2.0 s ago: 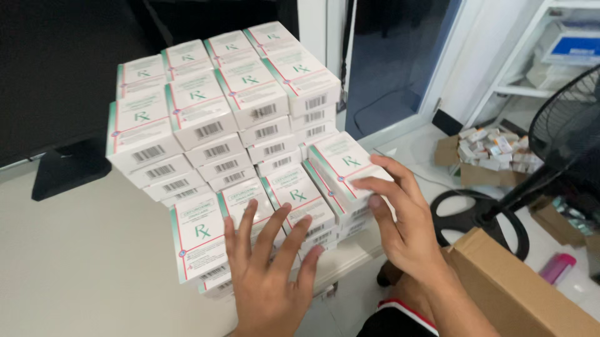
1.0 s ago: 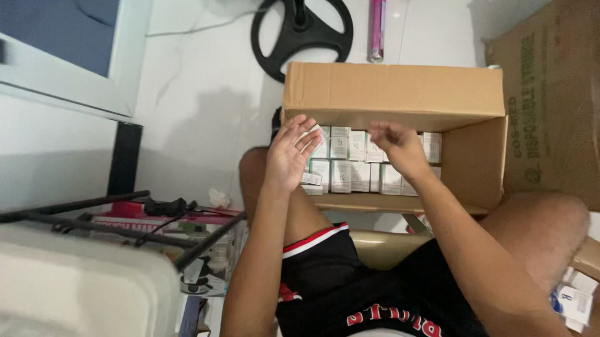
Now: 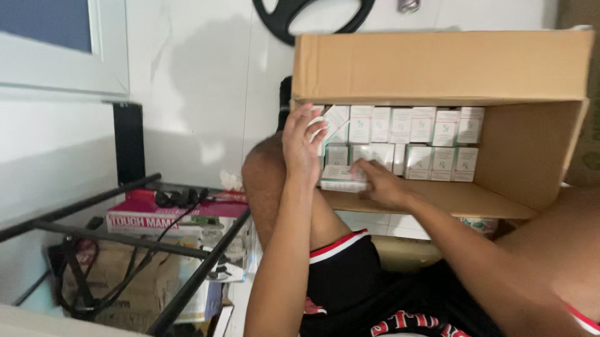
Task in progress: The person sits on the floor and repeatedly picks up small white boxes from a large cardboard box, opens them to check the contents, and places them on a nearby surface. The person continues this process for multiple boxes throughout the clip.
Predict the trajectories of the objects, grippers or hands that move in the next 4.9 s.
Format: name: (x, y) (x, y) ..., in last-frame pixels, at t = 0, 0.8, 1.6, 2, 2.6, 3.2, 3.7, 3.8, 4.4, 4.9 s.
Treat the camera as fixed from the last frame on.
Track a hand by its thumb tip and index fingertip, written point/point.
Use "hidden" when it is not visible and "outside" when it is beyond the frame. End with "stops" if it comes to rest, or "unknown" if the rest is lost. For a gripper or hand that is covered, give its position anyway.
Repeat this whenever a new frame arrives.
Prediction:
small white Rx medicine box: (343, 178) (390, 182) (407, 182) (410, 187) (410, 186) (405, 179) (394, 183) (397, 189) (401, 171) (402, 182)
left hand: (306, 116)/(311, 108) (392, 196)/(383, 167) (412, 211)/(418, 176) (413, 201)/(413, 168) (413, 205)/(403, 167) (409, 190)/(398, 157) (406, 189)/(372, 158) (400, 185)/(375, 159) (412, 184)/(384, 151) (412, 195)/(399, 159)
right hand: (358, 197)/(352, 171) (404, 214)/(406, 164) (419, 191)/(407, 154) (423, 189)/(426, 150) (443, 188)/(418, 157) (433, 188)/(421, 181) (427, 188)/(430, 183) (432, 195)/(428, 183) (435, 186)/(429, 161) (413, 214)/(409, 173)

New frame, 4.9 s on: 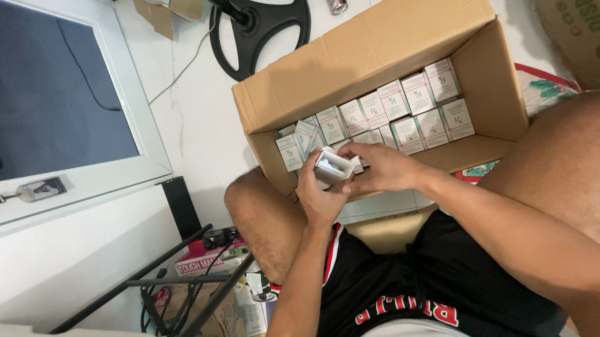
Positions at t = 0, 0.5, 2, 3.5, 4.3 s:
small white Rx medicine box: (332, 168) (337, 172) (341, 160) (321, 158) (342, 164)
left hand: (350, 176)/(317, 150) (351, 176)/(325, 155) (357, 168)/(328, 143) (337, 166)/(304, 151) (338, 163)/(324, 148)
right hand: (348, 192)/(341, 157) (346, 174)/(343, 162) (351, 144)/(354, 140) (350, 159)/(354, 128) (358, 163)/(336, 137)

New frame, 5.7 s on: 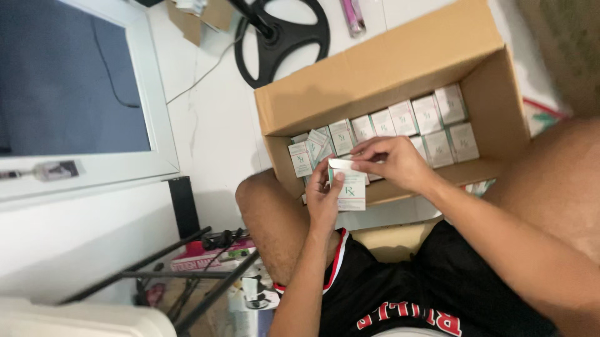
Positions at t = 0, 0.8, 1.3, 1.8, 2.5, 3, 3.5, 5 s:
small white Rx medicine box: (348, 185) outside outside outside outside outside hidden hidden
left hand: (343, 173)/(333, 156) outside outside outside outside outside (274, 235)/(234, 205) (243, 172)/(257, 165)
right hand: (357, 166)/(358, 162) outside outside outside outside outside (277, 192)/(234, 157) (328, 169)/(335, 154)

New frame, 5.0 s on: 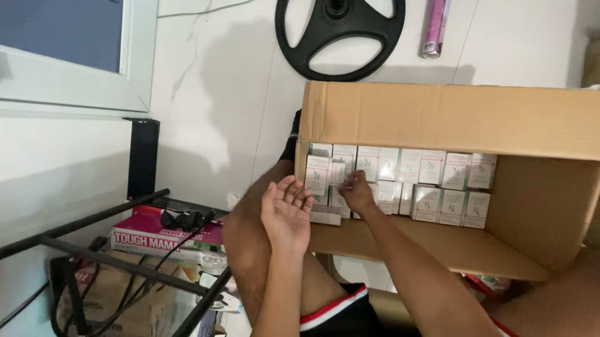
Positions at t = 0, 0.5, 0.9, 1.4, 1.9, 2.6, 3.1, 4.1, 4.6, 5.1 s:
small white Rx medicine box: hidden hidden (355, 198) (424, 285) (410, 275) (422, 276) (417, 269) (415, 263) (423, 266) (425, 264)
left hand: (271, 184)/(289, 179) (305, 195)/(325, 185) (340, 201)/(327, 188) (420, 301)/(405, 257) (408, 280)/(392, 245) (406, 290)/(413, 250) (406, 282)/(402, 242) (405, 277)/(416, 244) (416, 285)/(424, 249) (412, 280)/(421, 241)
right hand: (338, 190)/(348, 175) (310, 201)/(317, 181) (371, 201)/(371, 181) (464, 285)/(459, 261) (450, 292)/(443, 257) (453, 285)/(446, 255) (453, 292)/(435, 282) (437, 289)/(427, 270) (434, 288)/(437, 281) (462, 261)/(463, 263)

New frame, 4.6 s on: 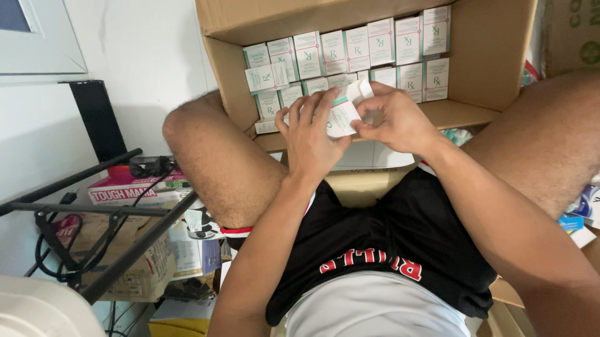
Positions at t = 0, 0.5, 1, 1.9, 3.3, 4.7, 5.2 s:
left hand: (345, 137)/(334, 90) (339, 133)/(327, 82) (346, 130)/(324, 87) (342, 130)/(325, 91) (343, 132)/(329, 92) (344, 133)/(326, 89) (349, 128)/(315, 85)
right hand: (354, 129)/(358, 123) (371, 90)/(376, 94) (371, 89)/(375, 92) (358, 111)/(374, 99) (355, 116)/(367, 94) (356, 114)/(359, 105) (340, 131)/(341, 105)

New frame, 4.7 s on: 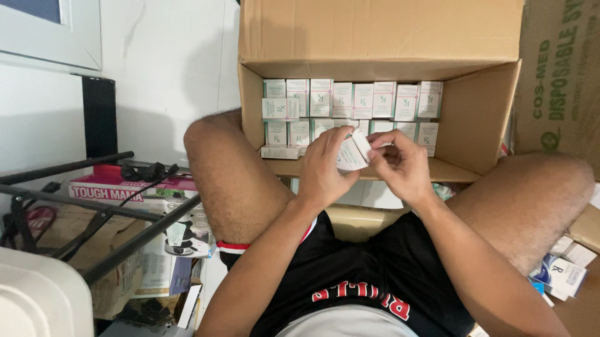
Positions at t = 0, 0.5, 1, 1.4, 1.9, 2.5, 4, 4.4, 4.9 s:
small white Rx medicine box: (352, 151) (349, 147) (354, 130) (346, 132) (242, 155) hidden hidden hidden hidden
left hand: (357, 168)/(350, 127) (362, 164)/(341, 122) (356, 151)/(333, 112) (352, 154)/(310, 112) (253, 305)/(14, 259) unknown
right hand: (370, 153)/(373, 145) (354, 165)/(358, 142) (378, 131)/(378, 110) (374, 138)/(365, 109) (343, 117)/(330, 46) unknown

